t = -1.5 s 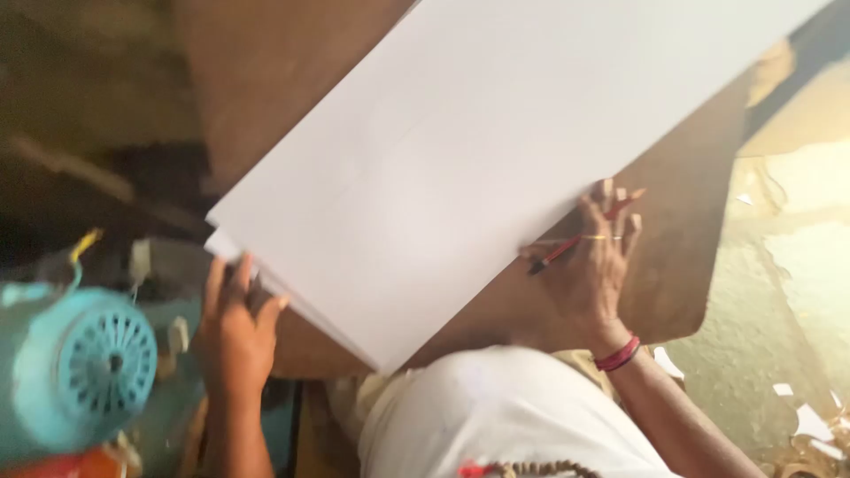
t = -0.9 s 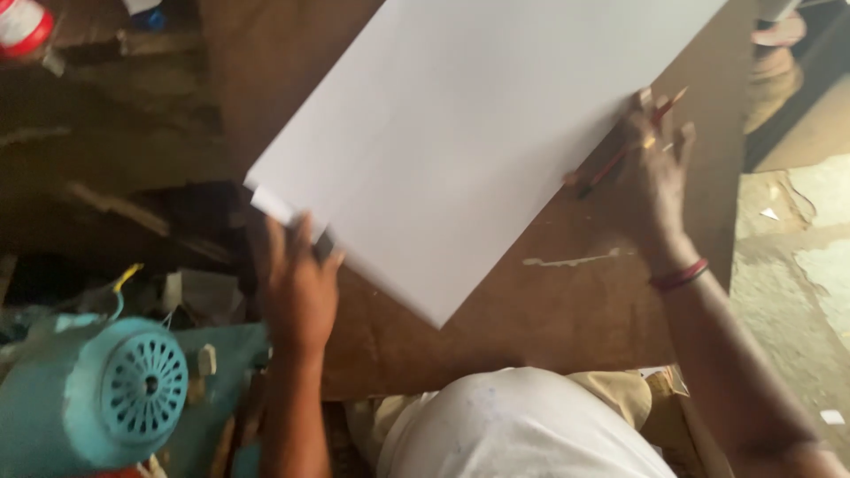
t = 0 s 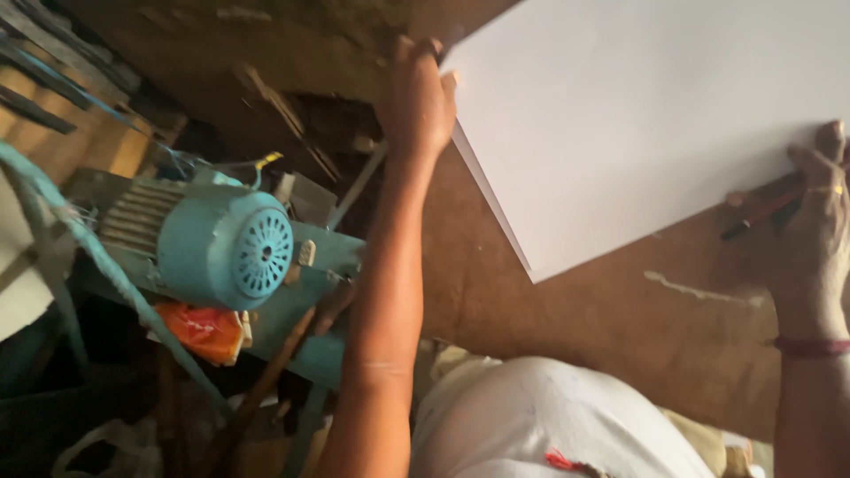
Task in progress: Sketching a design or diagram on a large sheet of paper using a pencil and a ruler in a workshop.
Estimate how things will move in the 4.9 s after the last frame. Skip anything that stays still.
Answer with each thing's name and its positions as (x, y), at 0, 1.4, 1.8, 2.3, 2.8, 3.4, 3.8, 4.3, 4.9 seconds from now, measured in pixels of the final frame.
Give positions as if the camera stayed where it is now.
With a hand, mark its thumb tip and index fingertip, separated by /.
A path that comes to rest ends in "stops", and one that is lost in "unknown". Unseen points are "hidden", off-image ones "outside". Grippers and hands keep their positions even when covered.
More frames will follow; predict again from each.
large white paper sheets: (677, 86) (673, 84) (590, 141) stops
red pencil: (790, 199) (676, 149) (671, 143) (672, 151) (671, 161) (688, 163) (697, 162) (688, 162) (677, 169)
steel ruler: (381, 155) (443, 166) (497, 184) (480, 211) (472, 233) stops
left hand: (454, 75)/(437, 47) (505, 123)/(508, 96) (582, 151)/(588, 138) (482, 234)/(487, 198) (464, 240)/(481, 214) stops
right hand: (740, 184)/(791, 147) (626, 170)/(649, 127) (619, 157)/(634, 135) (632, 140)/(634, 125) (623, 149)/(635, 125) (650, 148)/(663, 123) (661, 155)/(669, 129) (647, 149)/(657, 126) (636, 150)/(644, 127)

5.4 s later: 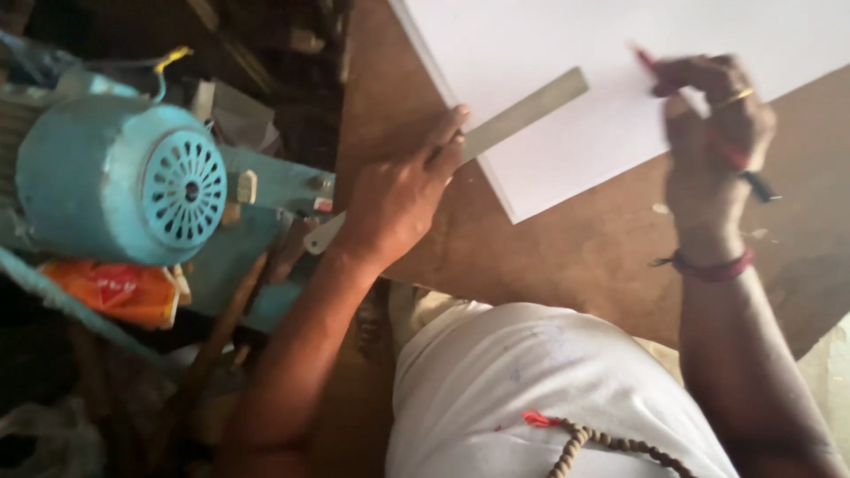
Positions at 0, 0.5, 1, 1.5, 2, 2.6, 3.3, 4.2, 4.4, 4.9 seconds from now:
red pencil: (704, 122) (657, 138) (659, 143) (716, 119) (712, 115) (695, 108) (625, 85) (640, 81) (702, 76) (690, 76)
steel ruler: (449, 159) (459, 152) (456, 159) (453, 158) (402, 109) (403, 114) (412, 116) (416, 110) (418, 109) (466, 79)
left hand: (438, 172)/(455, 142) (455, 169)/(463, 134) (444, 171)/(457, 142) (444, 172)/(453, 142) (401, 131)/(407, 85) (401, 133)/(407, 92) (411, 133)/(416, 96) (412, 134)/(419, 97) (413, 133)/(420, 95) (468, 114)/(472, 91)
right hand: (676, 103)/(671, 84) (622, 123)/(633, 113) (619, 133)/(623, 118) (686, 96)/(691, 79) (677, 95)/(681, 73) (665, 100)/(665, 68) (587, 67)/(588, 51) (607, 71)/(603, 52) (671, 79)/(681, 40) (647, 96)/(672, 45)

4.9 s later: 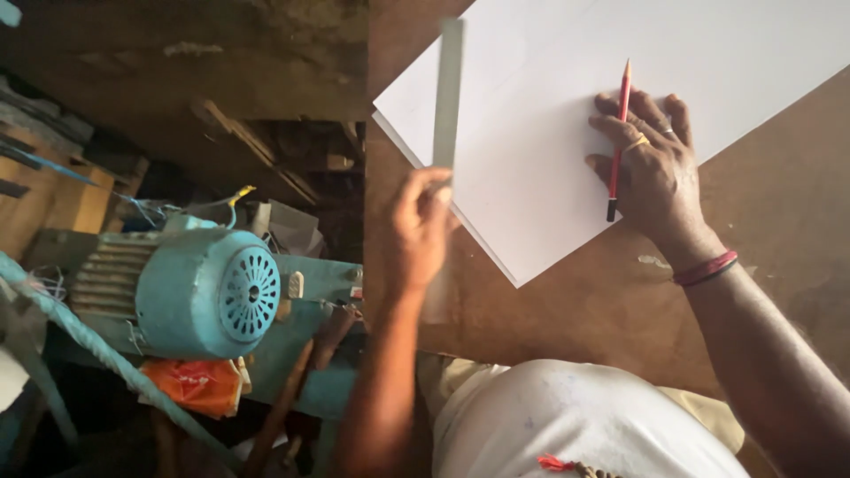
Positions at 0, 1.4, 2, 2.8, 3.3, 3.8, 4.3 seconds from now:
red pencil: (619, 141) (621, 144) (623, 140) (623, 140) (623, 218) (597, 209) (507, 109)
steel ruler: (442, 170) (512, 128) (514, 125) (513, 126) (510, 130) (511, 124) (496, 107)
left hand: (448, 195)/(449, 177) (540, 181)/(490, 108) (542, 179)/(489, 106) (542, 178)/(488, 106) (542, 183)/(488, 108) (543, 177)/(487, 104) (537, 167)/(479, 97)
right hand: (591, 160)/(596, 121) (594, 165)/(603, 131) (597, 163)/(605, 128) (598, 163)/(603, 127) (590, 208)/(590, 187) (578, 205)/(573, 182) (499, 109)/(488, 80)

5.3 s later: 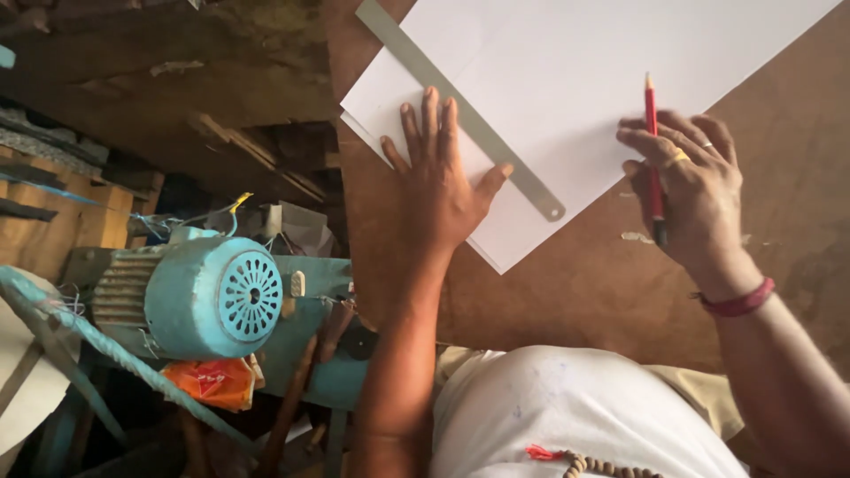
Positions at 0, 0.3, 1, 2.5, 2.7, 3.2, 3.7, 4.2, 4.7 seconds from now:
large white paper sheets: (571, 73) (583, 56) (577, 63) (615, 29) (596, 40) (582, 40) (582, 40) (585, 64) (604, 22)
red pencil: (655, 159) (664, 148) (729, 140) (594, 109) (589, 118) (598, 120) (614, 116) (648, 107) (778, 109)
steel ruler: (460, 110) (425, 128) (384, 152) (537, 308) (539, 358) stops
left hand: (510, 169)/(445, 100) (474, 171)/(413, 117) (438, 190)/(392, 132) (537, 330)/(546, 292) (534, 318)/(543, 296) (582, 131)/(591, 121) (529, 134)/(528, 83) (500, 192)/(440, 124) (493, 204)/(435, 126)
right hand: (627, 169)/(617, 142) (625, 172)/(642, 132) (634, 182)/(734, 114) (552, 153)/(573, 84) (555, 153)/(569, 93) (586, 155)/(567, 126) (567, 142)/(574, 89) (615, 112)/(635, 59) (782, 111)/(768, 73)

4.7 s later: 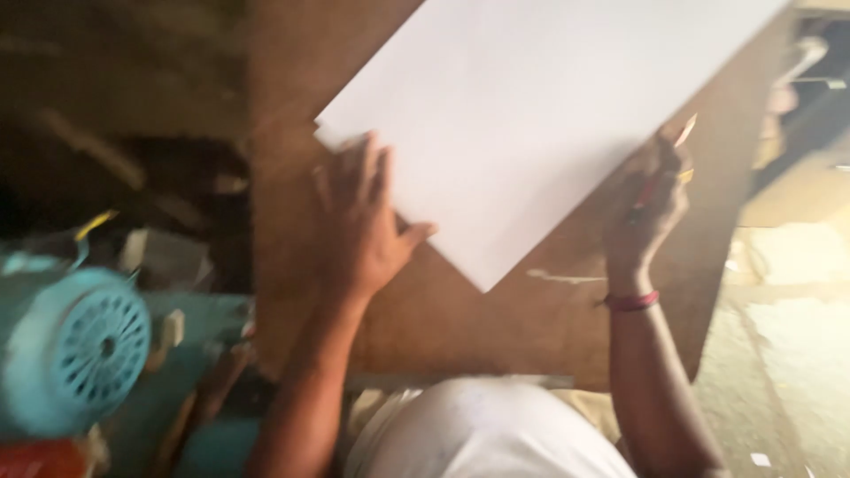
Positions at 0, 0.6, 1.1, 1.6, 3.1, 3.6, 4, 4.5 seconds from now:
large white paper sheets: (545, 80) (581, 9) (560, 38) hidden (545, 76) stops
red pencil: (660, 170) (640, 141) (559, 132) hidden hidden (573, 137) (556, 113) (553, 119)
left hand: (437, 230)/(386, 149) (442, 200)/(384, 122) (471, 164)/(411, 81) (391, 192)/(311, 130) (479, 169)/(415, 98) (476, 156)/(414, 82) (472, 162)/(413, 77) (474, 164)/(414, 79)
right hand: (663, 171)/(652, 142) (608, 146)/(641, 108) (531, 127)/(524, 99) (350, 181)/(345, 174) (573, 168)/(584, 162) (537, 135)/(537, 134) (515, 111)/(520, 106) (512, 118)/(517, 113)

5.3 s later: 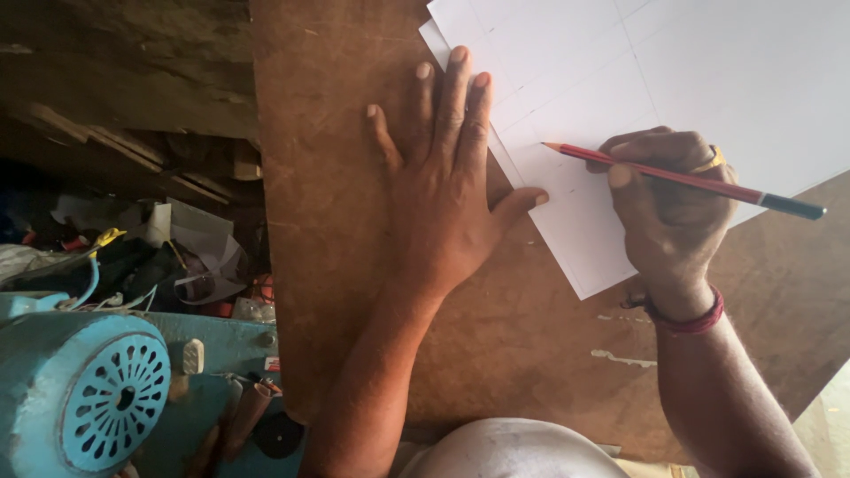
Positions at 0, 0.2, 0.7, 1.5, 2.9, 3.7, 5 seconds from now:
red pencil: (683, 178) (681, 177) (691, 162) (677, 158) (742, 107) (776, 119) (804, 168)
right hand: (617, 161)/(625, 153) (616, 164)/(624, 163) (621, 149)/(632, 142) (610, 147)/(620, 144) (673, 89)/(693, 84) (717, 99)/(732, 100) (744, 143)/(758, 137)

